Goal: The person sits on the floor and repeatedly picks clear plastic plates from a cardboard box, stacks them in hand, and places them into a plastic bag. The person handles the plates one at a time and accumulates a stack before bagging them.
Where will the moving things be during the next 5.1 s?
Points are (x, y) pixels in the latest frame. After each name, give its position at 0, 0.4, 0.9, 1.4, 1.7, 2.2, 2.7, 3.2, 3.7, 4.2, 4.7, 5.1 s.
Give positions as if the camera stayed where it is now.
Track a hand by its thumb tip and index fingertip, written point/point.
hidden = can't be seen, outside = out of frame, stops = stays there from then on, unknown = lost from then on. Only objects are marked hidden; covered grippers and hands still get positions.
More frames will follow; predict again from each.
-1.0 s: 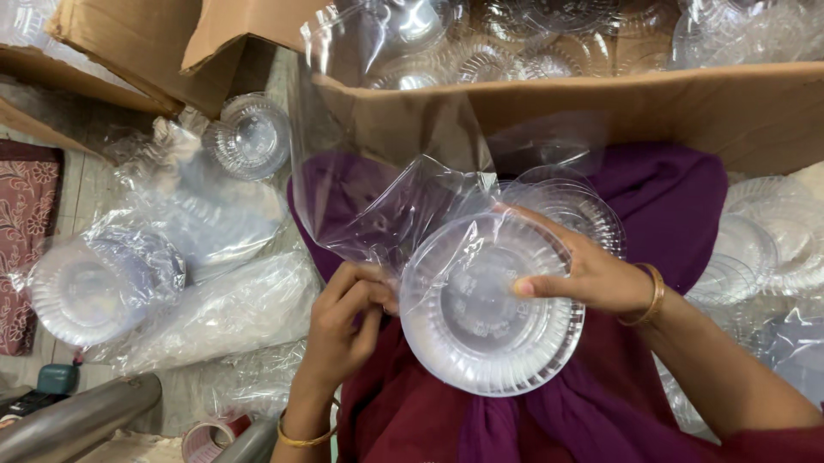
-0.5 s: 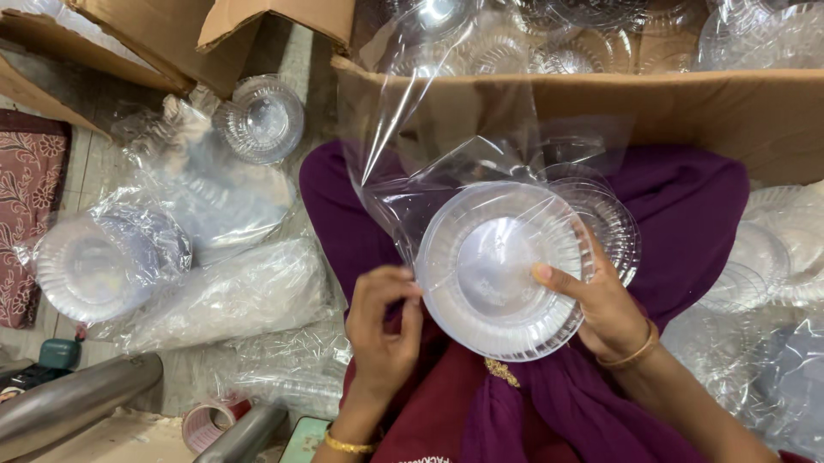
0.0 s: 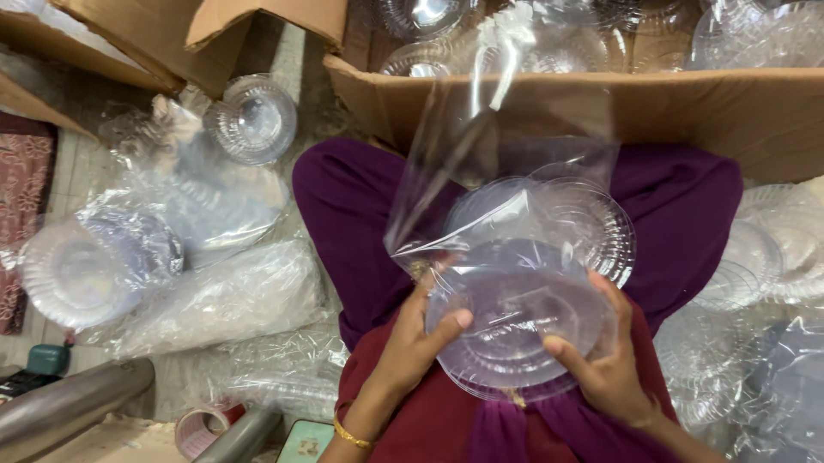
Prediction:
stack of clear plastic plates: (518, 322) (539, 340) (521, 327) (527, 326) (544, 321) (547, 319) (565, 304) (616, 311) (525, 352) (500, 371) (557, 334) (562, 291)
clear plastic bag: (502, 180) (569, 218) (537, 208) (575, 213) (591, 211) (572, 213) (538, 202) (458, 101) (539, 132) (571, 143) (562, 146) (552, 131)
left hand: (463, 318)/(451, 262) (483, 363)/(469, 285) (453, 295)/(470, 260) (440, 286)/(464, 253) (464, 273)/(464, 254) (477, 258)/(477, 255) (512, 349)/(493, 329) (392, 222)/(401, 218) (406, 189)/(403, 182) (477, 205)/(526, 160) (476, 265)/(538, 243) (477, 284)/(490, 259)
right hand: (550, 342)/(590, 274) (635, 323)/(603, 297) (611, 303)/(608, 299) (608, 328)/(596, 318) (622, 333)/(610, 320) (639, 337)/(605, 309) (601, 318)/(578, 289) (657, 315)/(620, 289) (589, 334)/(558, 308) (556, 369)/(565, 262) (605, 323)/(607, 256) (610, 296)/(609, 248)

